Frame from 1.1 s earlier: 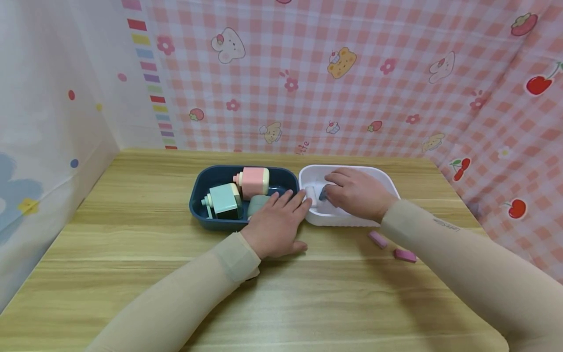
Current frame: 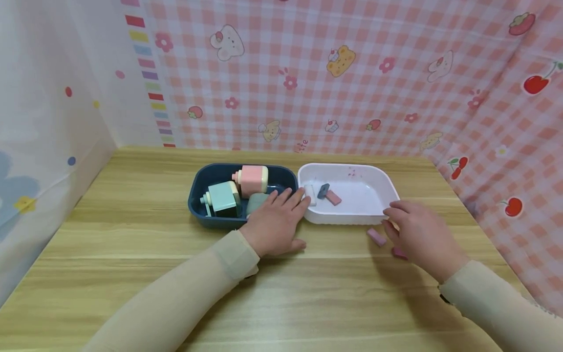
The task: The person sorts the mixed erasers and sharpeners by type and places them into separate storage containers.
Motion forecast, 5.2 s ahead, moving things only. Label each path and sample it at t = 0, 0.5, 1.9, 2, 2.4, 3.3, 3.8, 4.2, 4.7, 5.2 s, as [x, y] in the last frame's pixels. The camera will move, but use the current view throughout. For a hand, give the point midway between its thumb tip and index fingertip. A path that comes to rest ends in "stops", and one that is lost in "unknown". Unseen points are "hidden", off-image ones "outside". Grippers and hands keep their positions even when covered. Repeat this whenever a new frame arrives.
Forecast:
right hand: [379, 218] [387, 247] [388, 252] [388, 252] [388, 252] [388, 248] [393, 238] [386, 222] [375, 211] [366, 203]

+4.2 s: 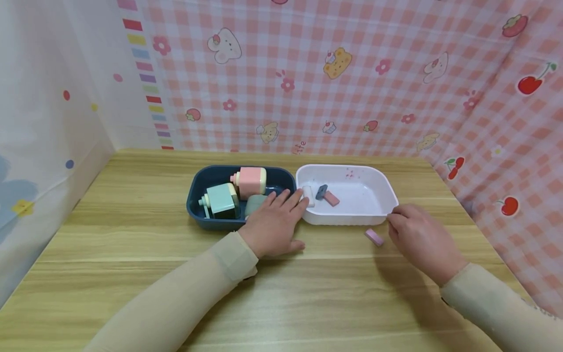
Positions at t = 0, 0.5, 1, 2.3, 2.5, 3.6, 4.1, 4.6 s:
right hand: [383, 222] [372, 211] [364, 203] [343, 188] [339, 187] [319, 187] stops

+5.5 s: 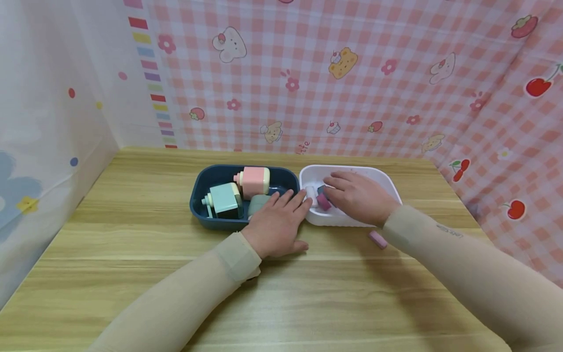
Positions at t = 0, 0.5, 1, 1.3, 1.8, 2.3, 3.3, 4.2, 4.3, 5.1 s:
light pink eraser: [378, 240] [378, 240] [378, 240] [378, 240] [378, 240] [378, 240] [376, 241] [377, 238] [377, 236] [375, 224]
right hand: [325, 194] [336, 211] [348, 233] [358, 240] [371, 242] [370, 242] [370, 250] [365, 250] [363, 248] [365, 235]

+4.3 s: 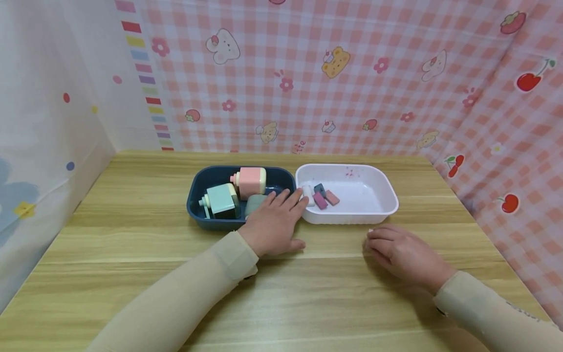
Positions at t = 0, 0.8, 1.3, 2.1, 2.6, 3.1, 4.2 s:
light pink eraser: [370, 232] [366, 219] [362, 211] [350, 198] [347, 190] [341, 183] [330, 172]
right hand: [359, 245] [361, 232] [356, 225] [345, 212] [345, 200] [341, 189] [329, 182]

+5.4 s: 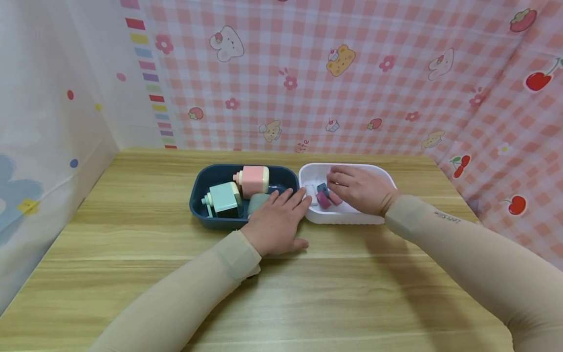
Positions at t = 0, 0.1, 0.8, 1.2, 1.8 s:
light pink eraser: [330, 179] [330, 179] [324, 191] [317, 199] [317, 199]

